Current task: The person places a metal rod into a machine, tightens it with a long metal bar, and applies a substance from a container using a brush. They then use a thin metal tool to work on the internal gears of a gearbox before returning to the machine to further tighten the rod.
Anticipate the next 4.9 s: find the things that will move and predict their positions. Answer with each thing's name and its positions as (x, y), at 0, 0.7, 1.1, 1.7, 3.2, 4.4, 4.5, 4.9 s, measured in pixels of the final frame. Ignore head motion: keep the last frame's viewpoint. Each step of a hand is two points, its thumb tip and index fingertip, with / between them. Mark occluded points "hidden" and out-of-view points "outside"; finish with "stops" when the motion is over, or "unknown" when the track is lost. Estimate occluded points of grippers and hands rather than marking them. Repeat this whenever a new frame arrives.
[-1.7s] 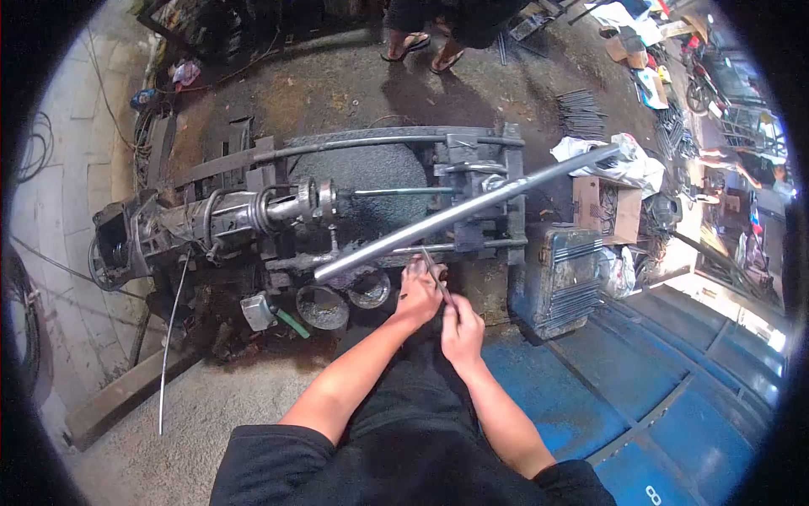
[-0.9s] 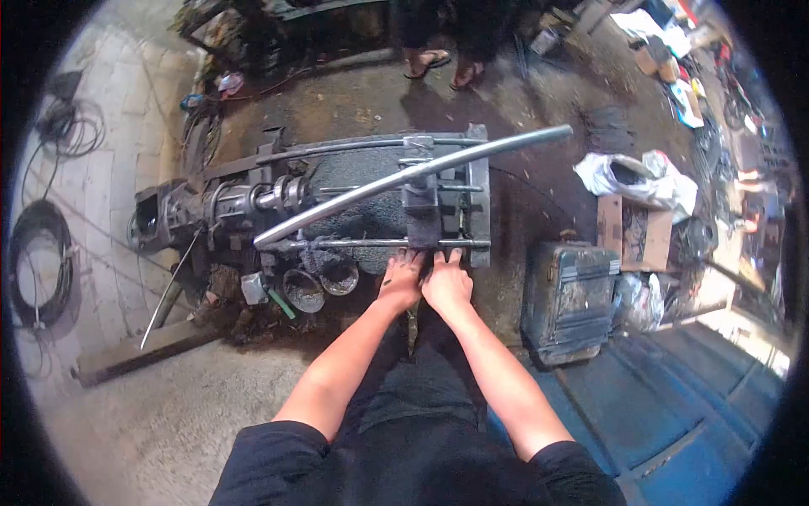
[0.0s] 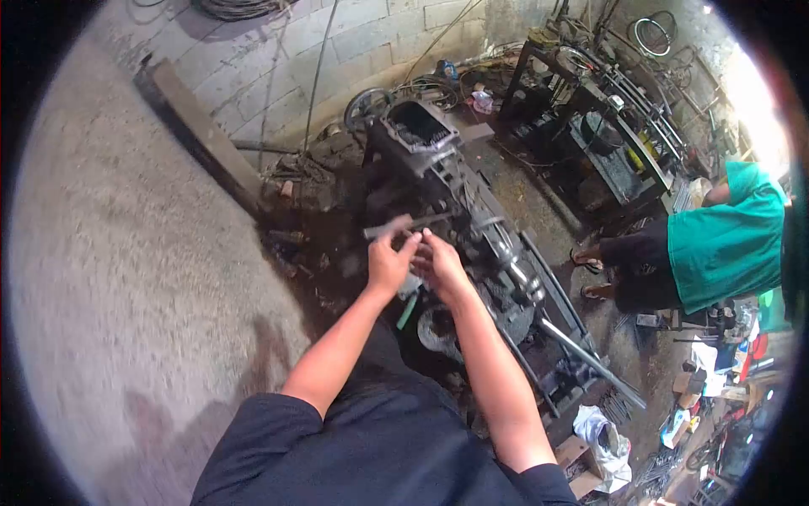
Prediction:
thin metal gear lever rod: (407, 224) (399, 165) (396, 162) (421, 159) (448, 204) (427, 239) (425, 242) (421, 229)
left hand: (415, 236)/(408, 225) (382, 82)/(384, 75) (391, 93)/(394, 85) (381, 90)/(388, 82) (375, 97)/(381, 92) (433, 219)/(447, 214) (430, 221)/(445, 215) (432, 277)/(444, 250)
right hand: (426, 233)/(412, 239) (398, 146)/(412, 148) (405, 143)/(411, 144) (414, 156)/(425, 164) (445, 204)/(440, 207) (440, 223)/(430, 217) (442, 226)/(433, 220) (495, 320)/(487, 313)

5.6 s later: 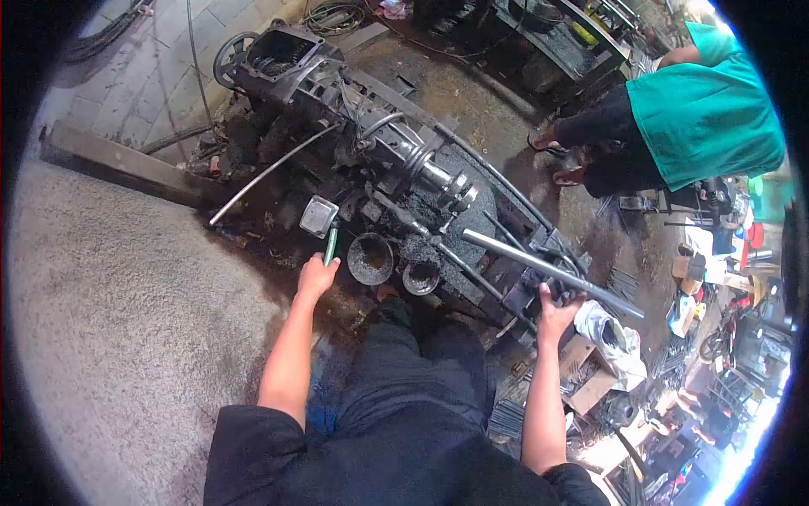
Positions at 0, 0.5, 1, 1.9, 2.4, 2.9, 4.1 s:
long steel clamp handle bar: (556, 272) (553, 271) (548, 267) (545, 259) (546, 254) (552, 254) (546, 264)
green switch lever: (331, 245) (327, 251) hidden hidden hidden (403, 215) hidden
curved metal die-head lever: (383, 123) (383, 123) (383, 123) (407, 128) (408, 128) (414, 131) (414, 131)
left hand: (338, 259)/(327, 263) (314, 245)/(312, 255) (409, 144)/(395, 141) (443, 124)/(440, 126) (446, 124)/(442, 126) (450, 131)/(449, 132) (454, 138)/(451, 130)
right hand: (549, 286)/(580, 280) (553, 266)/(573, 255) (548, 264)/(564, 256) (543, 263)/(560, 252) (543, 263)/(559, 252) (545, 264)/(569, 246) (541, 263)/(559, 251)

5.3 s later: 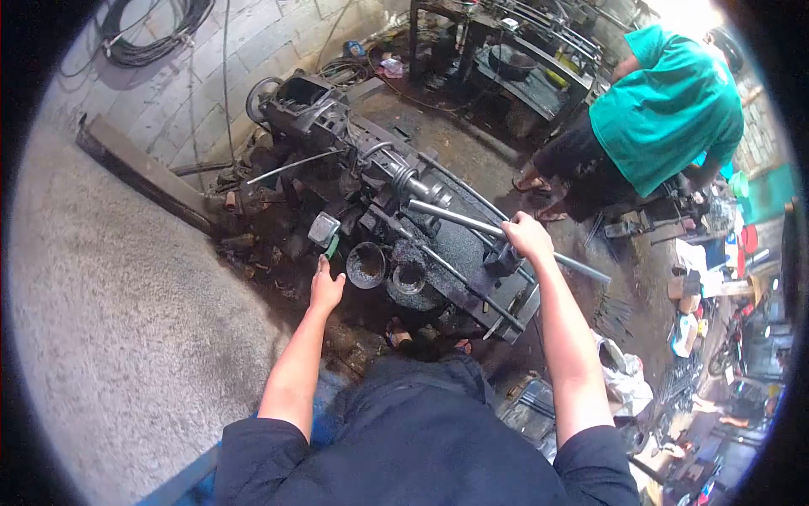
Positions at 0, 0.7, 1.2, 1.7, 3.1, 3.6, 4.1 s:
left hand: (342, 275)/(322, 255) (358, 272)/(332, 248) stops

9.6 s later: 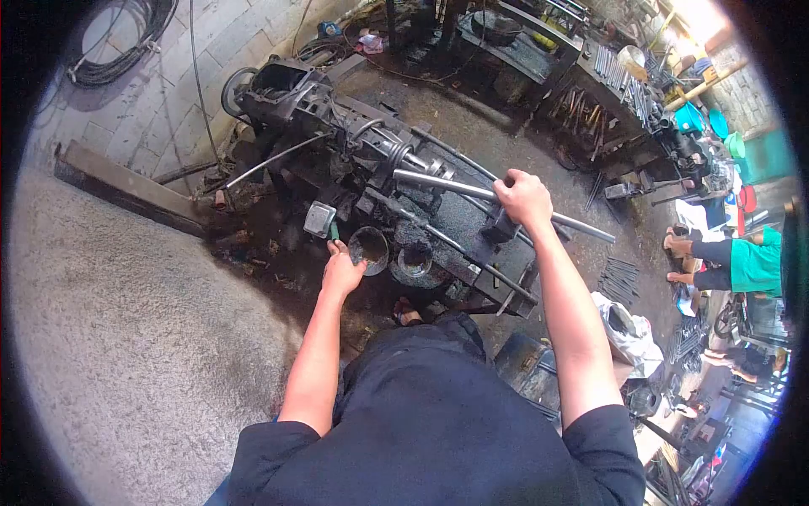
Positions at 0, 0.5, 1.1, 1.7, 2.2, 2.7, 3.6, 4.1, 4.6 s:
left hand: (365, 263)/(335, 240) (364, 262)/(334, 239) (364, 264)/(333, 240) (366, 266)/(334, 240) (365, 266)/(335, 240) (368, 266)/(334, 239) (350, 251)/(329, 238) (349, 253)/(329, 240) (349, 260)/(328, 242)

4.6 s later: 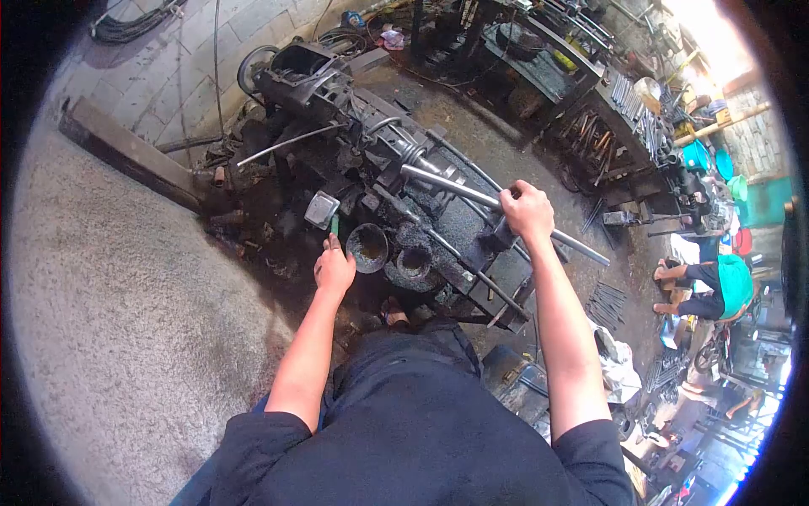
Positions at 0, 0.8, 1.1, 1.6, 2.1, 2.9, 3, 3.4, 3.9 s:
thin metal gear lever rod: (287, 142) (287, 142) (287, 142) (247, 109) (276, 84) (278, 83) (268, 83) (274, 88) (303, 40)
spoked pulley wheel: (258, 72) (258, 72) (258, 72) (258, 72) (266, 70) (275, 73) (273, 73) stops
left hand: (349, 255)/(329, 234) (352, 234)/(345, 227) (301, 166)/(281, 159) (241, 110)/(241, 98) (265, 40)/(267, 39) (277, 52)/(281, 46) (275, 53)/(280, 45) (270, 43)/(276, 35) (274, 46)/(281, 38)
right hand: (507, 193)/(514, 193) (424, 194)/(436, 168) (337, 189)/(341, 170) (271, 96)/(264, 99) (281, 72)/(276, 77) (281, 75)/(278, 81) (271, 77)/(267, 83) (280, 80)/(276, 84) (301, 42)/(304, 42)

